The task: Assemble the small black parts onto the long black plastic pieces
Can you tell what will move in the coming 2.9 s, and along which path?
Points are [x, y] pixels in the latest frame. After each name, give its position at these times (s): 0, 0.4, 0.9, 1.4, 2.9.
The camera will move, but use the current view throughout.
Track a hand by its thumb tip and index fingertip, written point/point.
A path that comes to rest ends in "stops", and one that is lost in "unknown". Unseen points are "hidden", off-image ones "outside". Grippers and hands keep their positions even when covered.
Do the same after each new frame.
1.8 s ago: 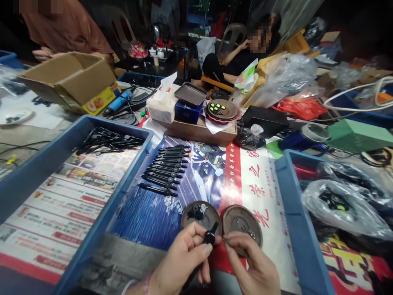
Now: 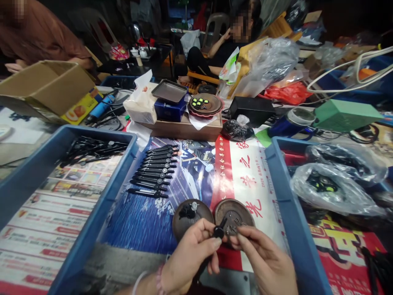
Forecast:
long black plastic piece: [217, 235] [217, 238] [218, 241] [216, 240] [204, 285]
small metal pin: [235, 233] [226, 243] hidden hidden hidden
left hand: [224, 236]/[221, 237] [223, 243]/[219, 240] [219, 249]/[219, 244] [215, 250]/[219, 244] [213, 292]/[215, 289]
right hand: [238, 237]/[237, 231] [229, 246]/[227, 248] [227, 248]/[224, 256] [224, 245]/[221, 251] [208, 281]/[207, 286]

